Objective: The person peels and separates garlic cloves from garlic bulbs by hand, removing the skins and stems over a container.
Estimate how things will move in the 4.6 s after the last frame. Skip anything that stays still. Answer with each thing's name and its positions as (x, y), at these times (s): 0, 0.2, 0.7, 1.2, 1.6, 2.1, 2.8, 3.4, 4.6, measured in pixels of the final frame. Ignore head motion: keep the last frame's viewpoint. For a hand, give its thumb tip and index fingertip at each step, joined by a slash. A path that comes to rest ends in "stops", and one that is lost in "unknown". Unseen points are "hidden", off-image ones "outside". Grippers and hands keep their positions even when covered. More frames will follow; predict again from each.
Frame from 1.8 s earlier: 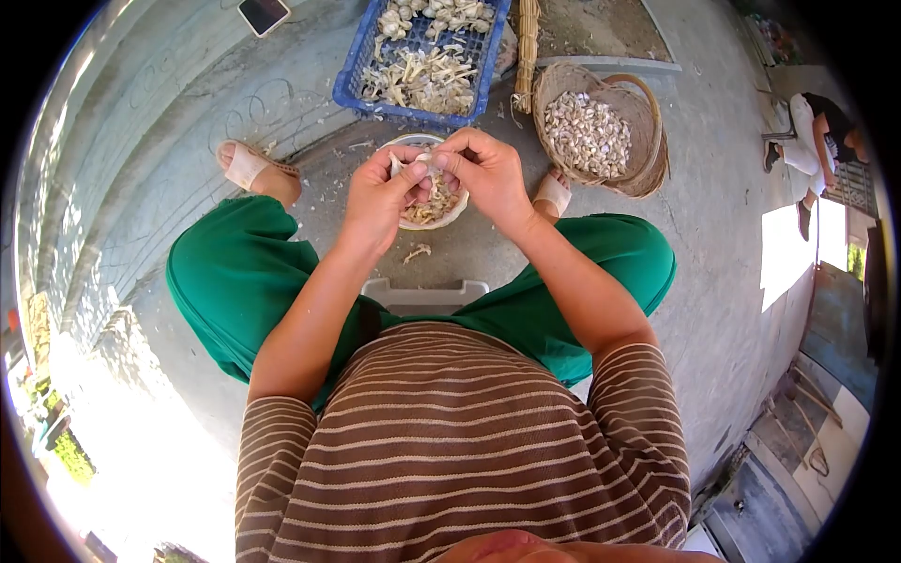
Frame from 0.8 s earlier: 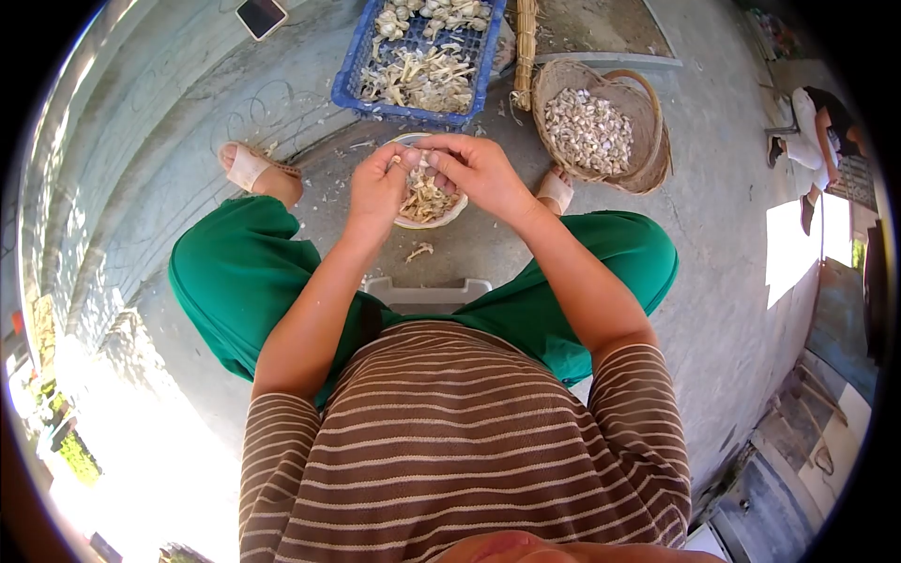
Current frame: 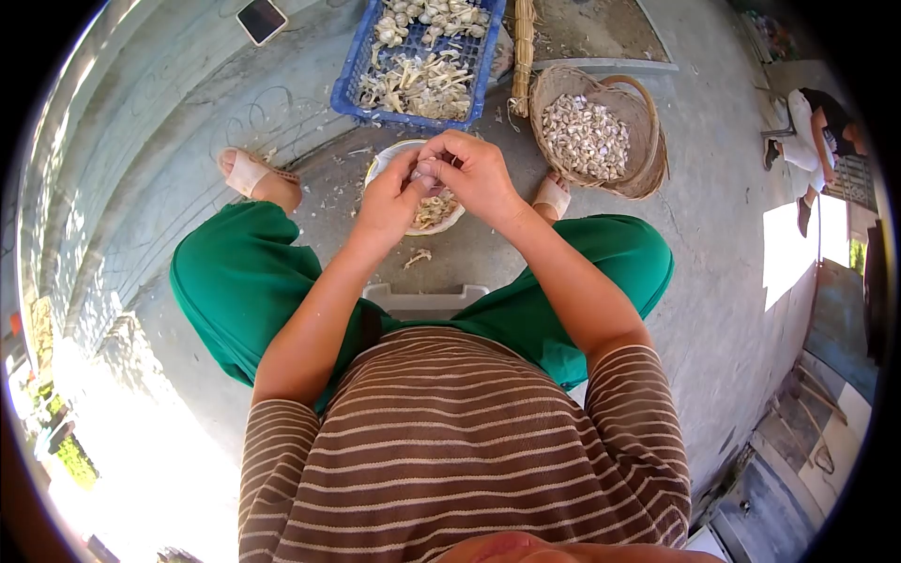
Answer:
partly separated garlic cloves: (425, 172) (427, 172) (425, 168) (417, 158) (425, 152) (436, 162) (424, 157) (423, 169) (431, 161)
left hand: (427, 174)/(432, 152) (426, 167)/(428, 163) (411, 154)/(428, 160) (400, 152)/(409, 144) (408, 155)/(415, 149) (421, 164)/(418, 168) (427, 167)/(422, 157) (412, 175)/(416, 164) (414, 161)/(424, 162)
right hand: (427, 166)/(427, 157) (426, 159)/(427, 156) (433, 156)/(437, 155) (429, 167)/(424, 148) (446, 143)/(437, 144) (445, 149)/(431, 151) (435, 158)/(434, 148) (430, 175)/(435, 165) (448, 148)/(432, 154)

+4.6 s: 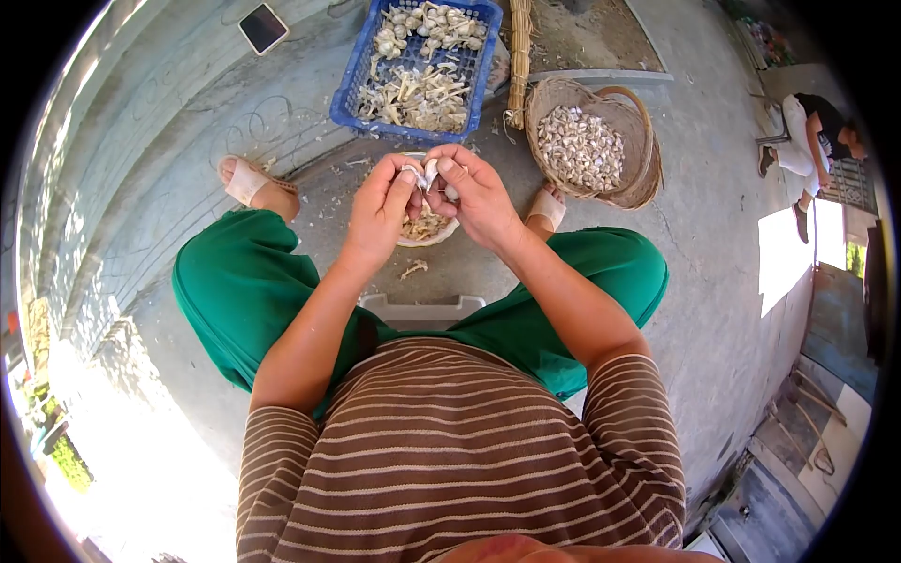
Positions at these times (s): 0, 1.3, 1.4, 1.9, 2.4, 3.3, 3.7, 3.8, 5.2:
partly separated garlic cloves: (428, 173) (432, 187) (432, 187) (538, 152) hidden hidden hidden hidden hidden
garlic bulb with long stem: hidden hidden hidden hidden hidden (427, 38) (421, 76) (417, 84) (385, 218)
left hand: (411, 173)/(421, 175) (421, 176)/(426, 186) (419, 177)/(427, 187) (426, 183)/(427, 202) (419, 171)/(421, 161) (400, 157)/(402, 147) (405, 165)/(411, 159) (406, 166)/(412, 160) (376, 211)/(386, 211)
right hand: (444, 161)/(428, 166) (439, 173)/(437, 181) (436, 177)/(436, 180) (556, 137)/(544, 138) (670, 92)/(715, 84) (423, 40)/(429, 26) (412, 75)/(412, 71) (410, 80)/(409, 77) (407, 221)/(396, 188)

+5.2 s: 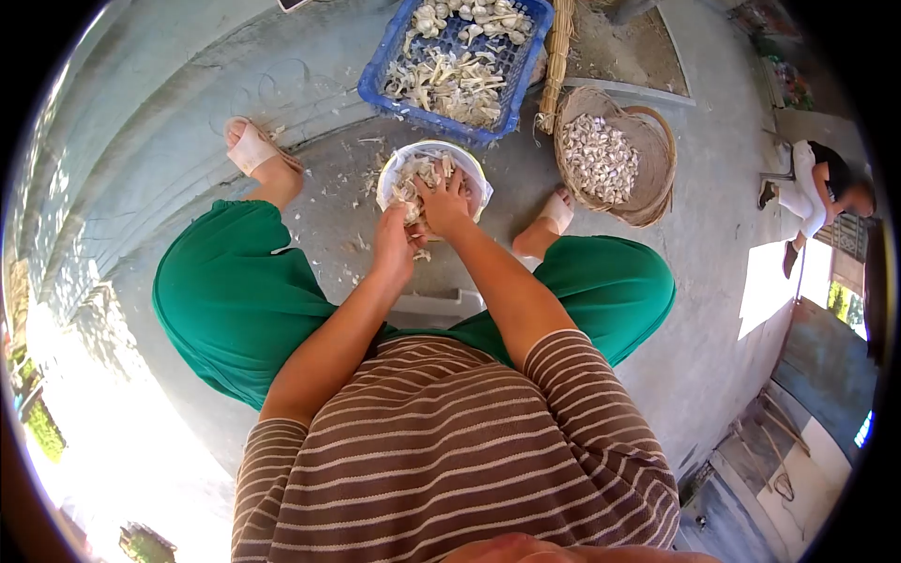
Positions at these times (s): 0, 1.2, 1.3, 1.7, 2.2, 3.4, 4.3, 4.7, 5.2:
garlic bulb with long stem: (410, 213) (406, 204) (405, 209) (408, 199) (400, 189) (448, 216) (442, 215) (436, 207) (440, 217)
left hand: (402, 204)/(411, 204) (415, 206)/(408, 194) (414, 209)/(408, 199) (415, 201)/(410, 192) (404, 193)/(399, 180) (437, 222)/(440, 205) (437, 223)/(439, 202) (428, 213)/(428, 195) (439, 226)/(436, 208)
right hand: (424, 213)/(416, 177) (499, 172)/(497, 158) (456, 181)/(460, 161) (430, 171)/(433, 152) (445, 198)/(434, 179) (463, 216)/(461, 213) (452, 222)/(450, 211) (462, 208)/(465, 197) (455, 224)/(454, 231)

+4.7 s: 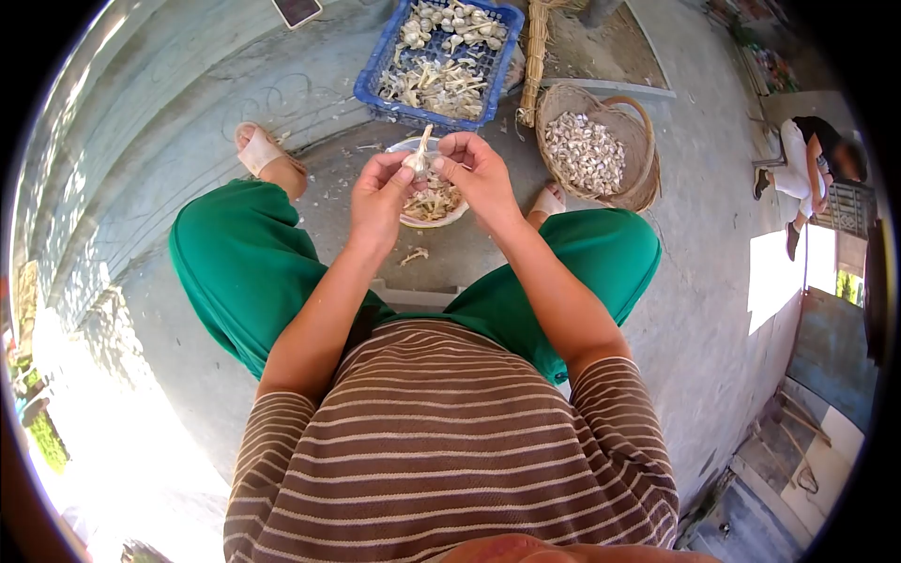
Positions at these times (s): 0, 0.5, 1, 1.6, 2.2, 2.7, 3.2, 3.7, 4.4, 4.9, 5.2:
garlic bulb with long stem: (415, 163) (418, 170) (428, 176) (418, 167) (407, 152) (426, 162) (432, 171) (433, 166) (415, 155) (426, 168) (429, 162)
left hand: (409, 169)/(409, 155) (419, 181)/(416, 165) (424, 186)/(423, 170) (410, 173)/(412, 159) (404, 162)/(402, 140) (422, 175)/(420, 151) (428, 181)/(429, 162) (424, 176)/(429, 157) (415, 167)/(409, 146) (422, 179)/(420, 161) (427, 170)/(422, 150)
right hand: (437, 161)/(440, 153) (430, 171)/(431, 181) (432, 178)/(431, 176) (428, 171)/(431, 169) (462, 159)/(449, 158) (444, 163)/(436, 172) (443, 172)/(434, 178) (439, 168)/(435, 162) (450, 173)/(442, 163) (434, 169)/(430, 181) (435, 161)/(429, 175)

